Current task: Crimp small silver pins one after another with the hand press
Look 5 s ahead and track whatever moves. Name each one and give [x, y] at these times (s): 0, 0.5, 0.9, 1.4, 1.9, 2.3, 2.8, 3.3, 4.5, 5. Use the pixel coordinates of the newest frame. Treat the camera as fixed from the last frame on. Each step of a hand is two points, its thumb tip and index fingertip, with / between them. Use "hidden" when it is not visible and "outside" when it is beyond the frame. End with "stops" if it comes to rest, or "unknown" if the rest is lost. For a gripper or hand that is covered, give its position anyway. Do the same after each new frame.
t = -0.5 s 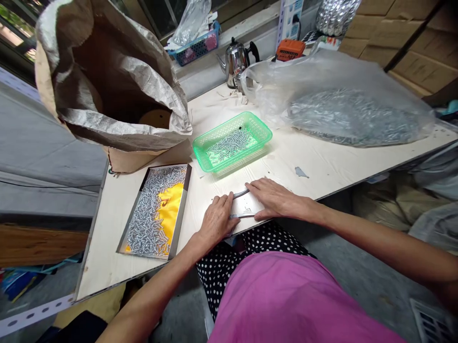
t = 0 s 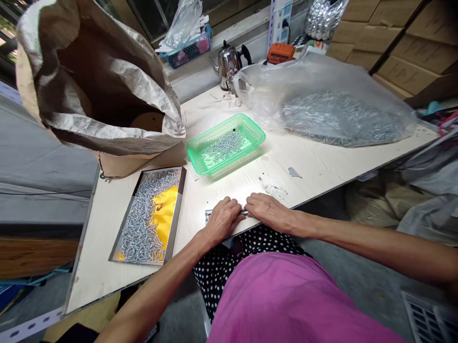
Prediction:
silver hand press pliers: [239, 212] [229, 206] [221, 214] [223, 217] [209, 225] [213, 219] [217, 217] stops
left hand: [246, 216]/[238, 217] [250, 230]/[244, 206] [262, 246]/[253, 219] [250, 282]/[250, 267] [156, 199]/[159, 204] [158, 198]/[160, 201] [157, 203]/[161, 206] [157, 205]/[161, 207] [219, 232]/[210, 240] [218, 232]/[212, 239]
right hand: [248, 213]/[252, 217] [249, 207]/[242, 187] [233, 190]/[235, 191] [210, 236]/[214, 236] [189, 157]/[185, 157] [221, 214]/[220, 218] [234, 225]/[233, 226] [236, 224]/[237, 225] [237, 226]/[234, 218] [240, 225]/[222, 194]

